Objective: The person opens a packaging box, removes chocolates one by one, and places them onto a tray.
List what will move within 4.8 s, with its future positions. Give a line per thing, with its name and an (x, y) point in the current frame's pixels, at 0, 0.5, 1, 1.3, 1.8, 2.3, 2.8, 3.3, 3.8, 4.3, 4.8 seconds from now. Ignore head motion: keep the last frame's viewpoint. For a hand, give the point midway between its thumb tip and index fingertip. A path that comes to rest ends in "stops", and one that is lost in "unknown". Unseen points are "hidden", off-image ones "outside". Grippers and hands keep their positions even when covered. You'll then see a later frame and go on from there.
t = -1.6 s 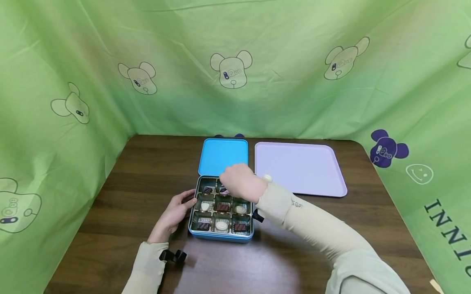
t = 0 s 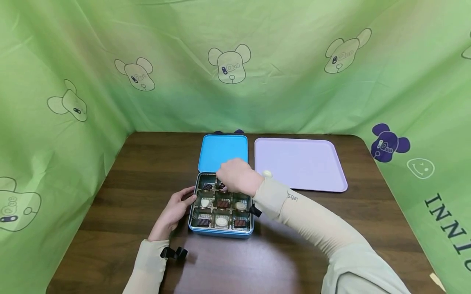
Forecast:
small lilac tongs: (222, 187) (223, 185) (226, 180) (232, 173) (244, 162) (262, 159) (268, 158) (269, 160) (268, 161) (269, 155) (246, 153)
dark oval chocolate: (221, 186) (222, 183) (223, 178) (228, 172) (239, 162) (256, 158) (262, 157) (264, 159) (263, 160) stops
right hand: (239, 187) (238, 185) (249, 176) (252, 171) (265, 164) (281, 160) (285, 158) (287, 158) (285, 160) (287, 156) (265, 156)

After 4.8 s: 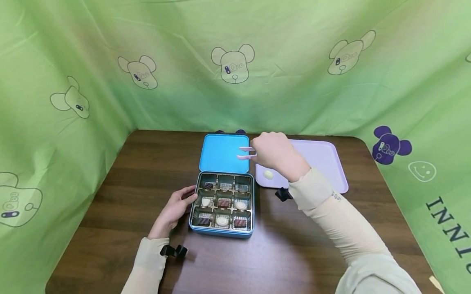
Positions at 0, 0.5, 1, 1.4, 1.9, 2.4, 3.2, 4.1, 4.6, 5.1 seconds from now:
small lilac tongs: (248, 153) (225, 164) (214, 176) (214, 179) (212, 181) hidden hidden (206, 186) (208, 182) (219, 172)
dark square chocolate: (209, 186) (209, 186) (209, 186) (209, 186) (209, 186) hidden hidden (205, 184) (205, 180) (215, 169)
right hand: (267, 156) (244, 166) (234, 175) (234, 177) (230, 178) (222, 181) (220, 183) (220, 184) (222, 181) (235, 170)

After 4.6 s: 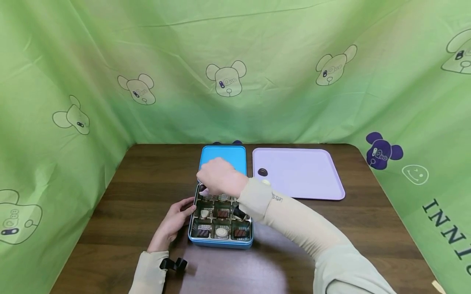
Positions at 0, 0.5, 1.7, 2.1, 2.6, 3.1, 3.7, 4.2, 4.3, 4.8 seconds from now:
small lilac tongs: (205, 191) (215, 180) (266, 166) (280, 170) (281, 175) (281, 175) (283, 163) (273, 156) (270, 159) (255, 174)
dark square chocolate: (202, 189) (211, 178) (260, 165) (274, 168) (276, 173) stops
right hand: (218, 190) (231, 178) (284, 167) (298, 171) (300, 176) (297, 176) (303, 166) (293, 160) (289, 161) (274, 178)

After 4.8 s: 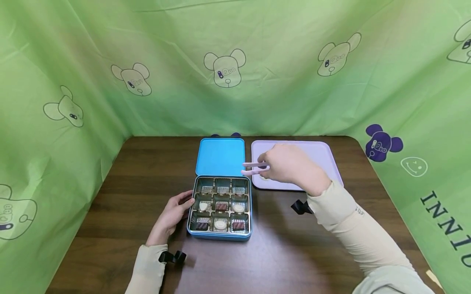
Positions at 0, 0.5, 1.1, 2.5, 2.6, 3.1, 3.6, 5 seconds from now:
small lilac tongs: (255, 168) (248, 186) (245, 202) hidden hidden (238, 209) (240, 209) (248, 185)
white oval chocolate: (238, 207) (238, 207) (238, 207) hidden hidden (236, 208) (237, 208) (242, 186)
right hand: (274, 171) (266, 186) (267, 202) (254, 206) (253, 206) (254, 207) (255, 206) (273, 185)

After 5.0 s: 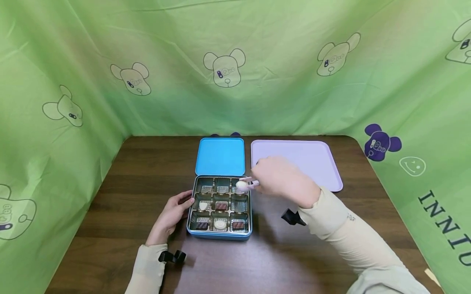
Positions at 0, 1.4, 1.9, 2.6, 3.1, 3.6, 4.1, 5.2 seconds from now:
small lilac tongs: (248, 185) (281, 171) (281, 177) (282, 173) (261, 163) (232, 188) (224, 202) hidden
white oval chocolate: (241, 185) (275, 173) (276, 179) stops
right hand: (272, 185) (297, 173) (297, 176) (301, 173) (283, 169) (254, 191) (247, 201) (231, 203)

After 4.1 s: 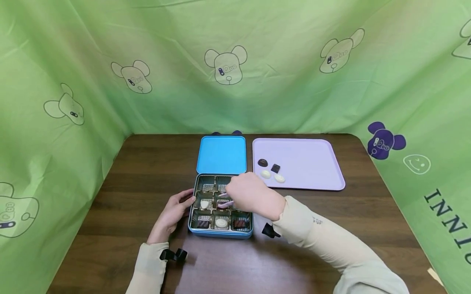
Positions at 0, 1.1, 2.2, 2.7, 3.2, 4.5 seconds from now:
small lilac tongs: (226, 201) hidden (222, 200) (227, 189) (242, 178) (291, 163)
brown rectangular chocolate: (222, 203) hidden (221, 198) (223, 188) (236, 177) (286, 161)
right hand: (248, 200) (232, 202) (241, 198) (250, 189) (265, 179) (308, 166)

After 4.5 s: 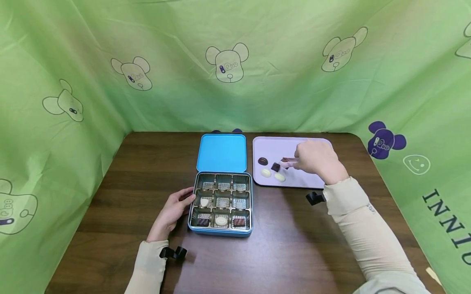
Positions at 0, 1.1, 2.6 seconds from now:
small lilac tongs: (291, 162) (292, 170) (269, 159)
right hand: (309, 166) (311, 171) (290, 164)

